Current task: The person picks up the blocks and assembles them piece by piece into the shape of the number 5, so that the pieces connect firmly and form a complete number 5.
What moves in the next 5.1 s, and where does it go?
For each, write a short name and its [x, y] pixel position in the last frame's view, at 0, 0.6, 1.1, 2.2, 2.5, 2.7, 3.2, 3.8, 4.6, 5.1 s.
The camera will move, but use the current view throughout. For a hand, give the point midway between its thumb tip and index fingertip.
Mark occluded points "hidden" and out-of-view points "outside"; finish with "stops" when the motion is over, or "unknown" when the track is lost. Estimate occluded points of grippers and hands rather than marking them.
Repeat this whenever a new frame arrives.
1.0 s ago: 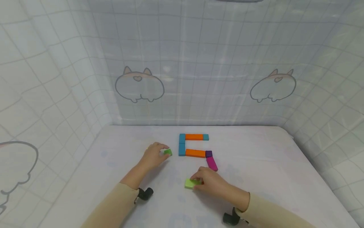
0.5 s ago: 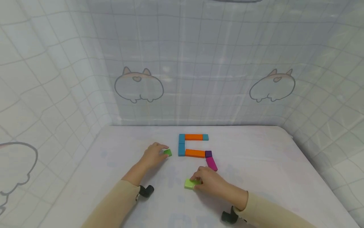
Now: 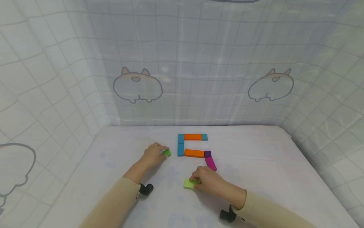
small green square block: [167, 153] [168, 157] [171, 163] [177, 175] [178, 177] [179, 178] stops
left hand: [162, 154] [164, 160] [167, 166] [173, 178] [174, 180] [175, 181] [176, 182] [176, 182] [167, 167] [153, 154]

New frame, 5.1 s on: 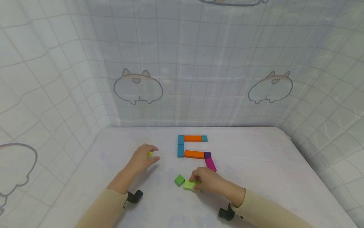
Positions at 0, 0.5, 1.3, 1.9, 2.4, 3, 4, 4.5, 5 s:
small yellow square block: [150, 153] [150, 153] [149, 152] [155, 156] [163, 162] [171, 168] [174, 171] stops
left hand: [153, 155] [145, 151] [143, 153] [149, 158] [159, 164] [167, 170] [169, 173] stops

